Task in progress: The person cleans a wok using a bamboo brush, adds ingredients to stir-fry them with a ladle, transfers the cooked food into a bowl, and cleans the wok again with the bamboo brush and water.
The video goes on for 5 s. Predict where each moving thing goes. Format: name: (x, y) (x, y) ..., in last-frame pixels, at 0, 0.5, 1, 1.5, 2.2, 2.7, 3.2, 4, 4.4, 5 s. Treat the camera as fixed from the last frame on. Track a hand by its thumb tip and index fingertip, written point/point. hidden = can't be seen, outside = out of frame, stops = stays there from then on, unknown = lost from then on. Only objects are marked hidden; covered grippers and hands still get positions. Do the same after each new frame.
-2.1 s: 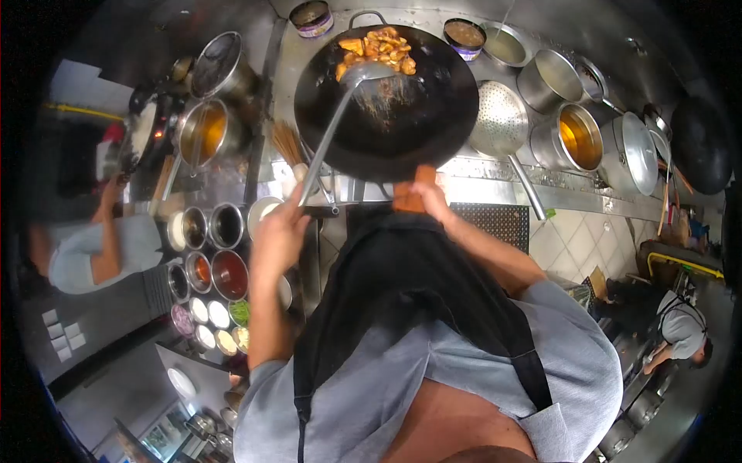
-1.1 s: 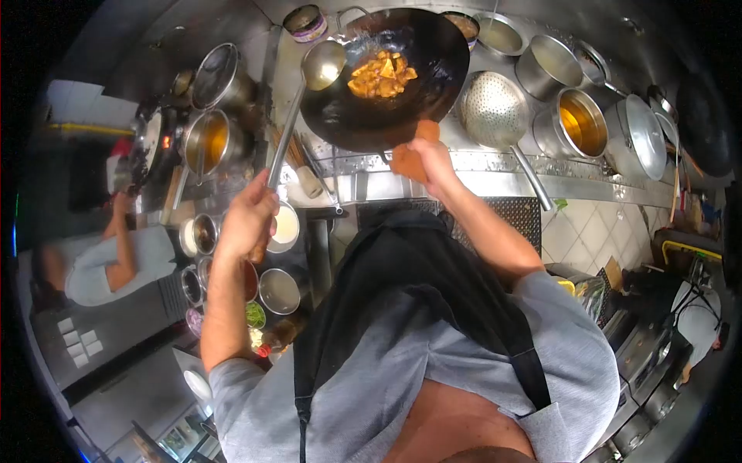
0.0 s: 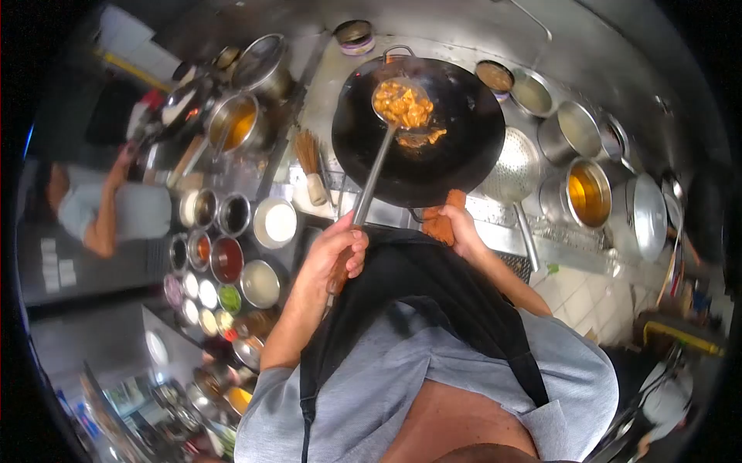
black wok: (417, 132) (403, 164) (381, 227) (372, 298) (360, 287) (377, 286) (392, 294) (388, 265) (389, 265) (393, 261)
long metal ladle: (377, 168) (416, 245) (466, 274) (469, 385) (433, 398) (442, 430) (440, 413) (428, 327) (435, 277) (415, 319)
orange cloth: (442, 220) (490, 211) (465, 169) (437, 227) (429, 230) (462, 226) (482, 247) (466, 246) (458, 244) (461, 237)
stir-fried food pieces: (405, 105) (361, 164) (294, 274) (364, 426) (356, 409) (341, 415) stops
left hand: (357, 234)/(363, 211) (455, 309)/(431, 283) (528, 296)/(488, 303) (506, 339)/(485, 364) (472, 360)/(461, 381) (488, 395)/(470, 416) (514, 397)/(480, 411) (482, 329)/(454, 334) (477, 299)/(462, 288) (468, 324)/(438, 328)
right hand: (442, 209)/(434, 207) (486, 201)/(476, 204) (447, 193)/(438, 204) (430, 232)/(425, 237) (422, 232)/(416, 238) (451, 230)/(446, 237) (471, 249)/(464, 253) (456, 248)/(451, 251) (449, 244)/(445, 246) (451, 238)/(450, 241)

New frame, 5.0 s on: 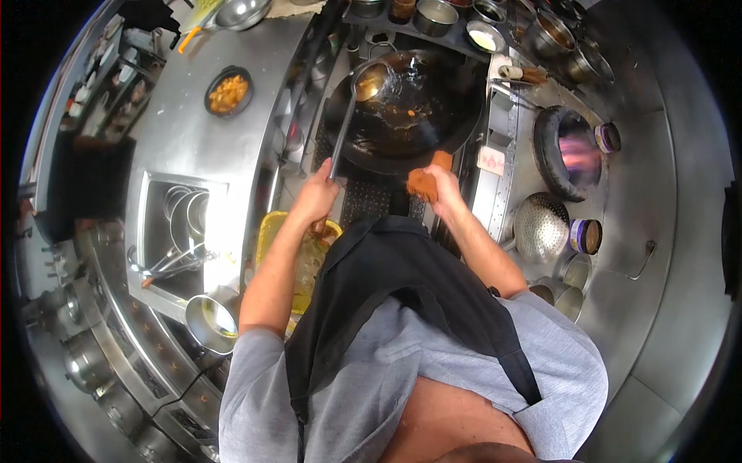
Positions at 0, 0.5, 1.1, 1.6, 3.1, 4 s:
black wok: (403, 112) (394, 127) (389, 123) (397, 120) (546, 160) (551, 154)
long metal ladle: (344, 133) (394, 158) (377, 163) (195, 152) (397, 43) (578, 201)
orange cloth: (425, 179) (421, 189) (414, 191) (431, 201) (504, 172) (484, 172)
left hand: (337, 187)/(332, 159) (355, 207)/(369, 188) (349, 209)/(361, 188) (220, 226)/(202, 194) (329, 125)/(345, 106) (560, 166)/(568, 179)
right hand: (426, 168)/(421, 170) (419, 178)/(418, 178) (414, 181)/(414, 176) (431, 187)/(425, 188) (516, 172)/(511, 165) (500, 174)/(491, 170)

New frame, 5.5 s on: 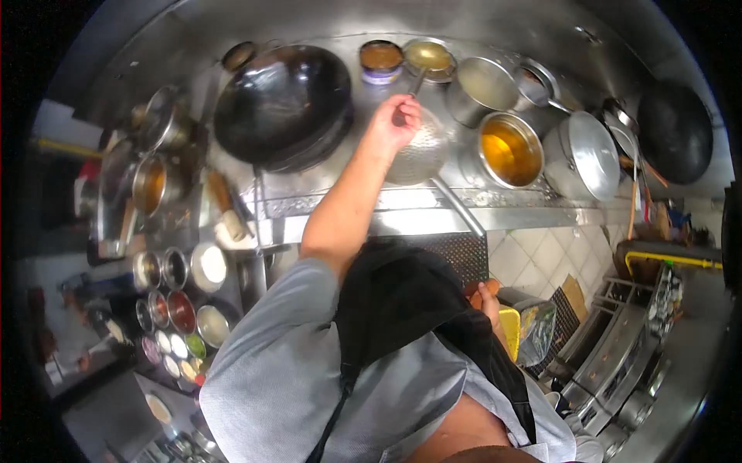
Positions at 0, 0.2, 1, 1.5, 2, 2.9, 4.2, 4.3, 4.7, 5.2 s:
long metal ladle: (416, 87) (355, 96) (216, 176) (418, 89) (445, 82) (222, 181) (452, 80) (454, 79) (409, 72) (206, 152)
orange cloth: (482, 294) (462, 288) (444, 291) (478, 312) (435, 287) (343, 231) hidden hidden hidden (349, 220)
left hand: (406, 98)/(407, 100) (342, 122)/(351, 120) (226, 214)/(211, 192) (416, 129)/(411, 111) (447, 88)/(444, 91) (208, 218)/(215, 211) (461, 90)/(460, 91) (458, 83)/(458, 85) (403, 82)/(402, 85) (213, 177)/(211, 176)
right hand: (482, 284)/(475, 287) (459, 275)/(455, 278) (435, 288)/(439, 289) (480, 298)/(480, 302) (478, 323)/(478, 329) (333, 227)/(347, 210) (462, 336)/(472, 339) (456, 339)/(469, 341) (471, 281)/(481, 277) (237, 225)/(238, 211)

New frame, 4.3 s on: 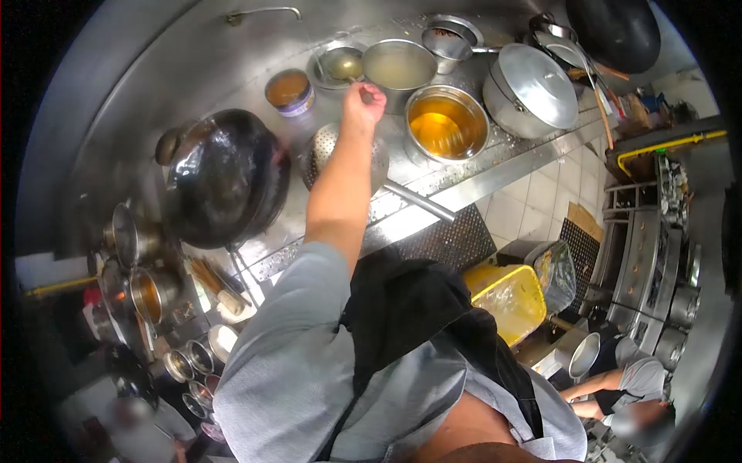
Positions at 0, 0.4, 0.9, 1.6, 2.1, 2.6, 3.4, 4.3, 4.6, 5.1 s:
long metal ladle: (354, 82) (291, 114) (165, 274) (148, 287) (187, 284) (191, 278) (189, 265) (192, 278) (195, 276) (190, 270)
bamboo brush: (216, 287) (216, 287) (216, 287) (236, 270) (220, 185) (232, 177) (212, 152) (223, 176) (225, 186) (220, 160)
left hand: (360, 84)/(360, 86) (291, 126)/(291, 130) (180, 291)/(179, 290) (167, 320)/(158, 294) (200, 310)/(201, 304) (204, 303)/(205, 294) (208, 304)/(205, 284) (199, 311)/(204, 297) stops
right hand: (475, 320)/(489, 316) (462, 267)/(470, 258) (228, 306)/(224, 293) (237, 306)/(238, 290) (223, 205)/(216, 184) (223, 194)/(222, 180) (215, 182)/(215, 154) (221, 197)/(217, 180) (219, 196)/(215, 183) (218, 180)/(215, 163)

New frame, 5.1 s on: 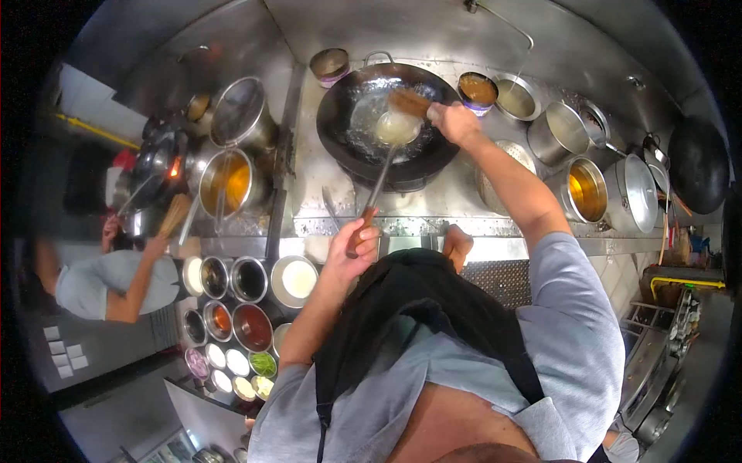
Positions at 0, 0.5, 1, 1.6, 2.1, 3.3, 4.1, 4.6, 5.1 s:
long metal ladle: (380, 179) (334, 174) (329, 175) (335, 168) (336, 169) (486, 148) (576, 205) stops
bamboo brush: (417, 106) (425, 130) (417, 112) (427, 103) (443, 127) (569, 236) (582, 205) (407, 149) (403, 119)
left hand: (362, 224)/(379, 214) (285, 221)/(284, 216) (273, 205)/(266, 208) (285, 219)/(280, 221) (315, 248)/(308, 254) (449, 212)/(452, 183) (562, 264)/(554, 226) (393, 162)/(396, 145) (404, 139)/(398, 126)
right hand: (435, 122)/(436, 106) (439, 137)/(439, 124) (443, 129)/(446, 118) (453, 132)/(455, 119) (459, 152)/(466, 135) (554, 279)/(566, 270) (553, 270)/(573, 251) (403, 199)/(403, 188) (401, 194)/(401, 197)

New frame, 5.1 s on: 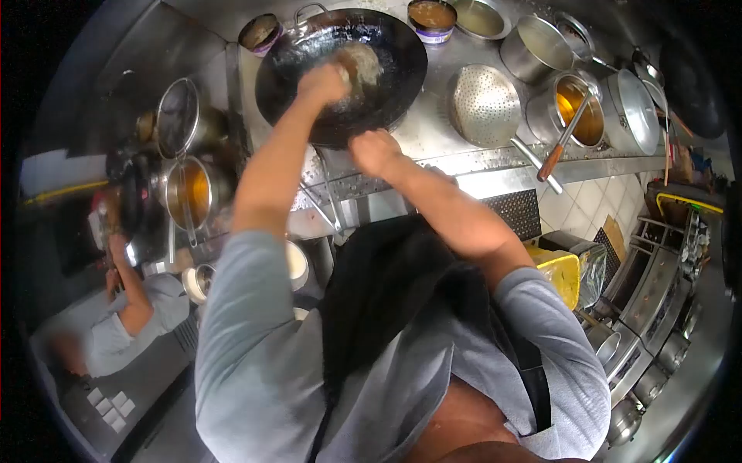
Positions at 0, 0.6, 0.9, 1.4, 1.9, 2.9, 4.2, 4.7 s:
black wok: (341, 75) (345, 76) (343, 79) (346, 74) (345, 76) (352, 88) (358, 65) (342, 79)
bamboo brush: (344, 69) (317, 52) (319, 96) (326, 104) (386, 93) (246, 111) (283, 193) (269, 200)
left hand: (350, 91)/(342, 78) (315, 82)/(309, 68) (311, 117)/(312, 99) (316, 125)/(320, 106) (363, 119)/(366, 90) (244, 148)/(234, 122) (307, 214)/(298, 202) (291, 212)/(292, 203)
right hand: (360, 154)/(362, 156) (362, 154)/(361, 156) (363, 155)/(363, 156) (363, 154)/(366, 156) (353, 155)/(361, 155) (369, 175)/(377, 170) (363, 154)/(379, 151) (339, 164)/(345, 159)

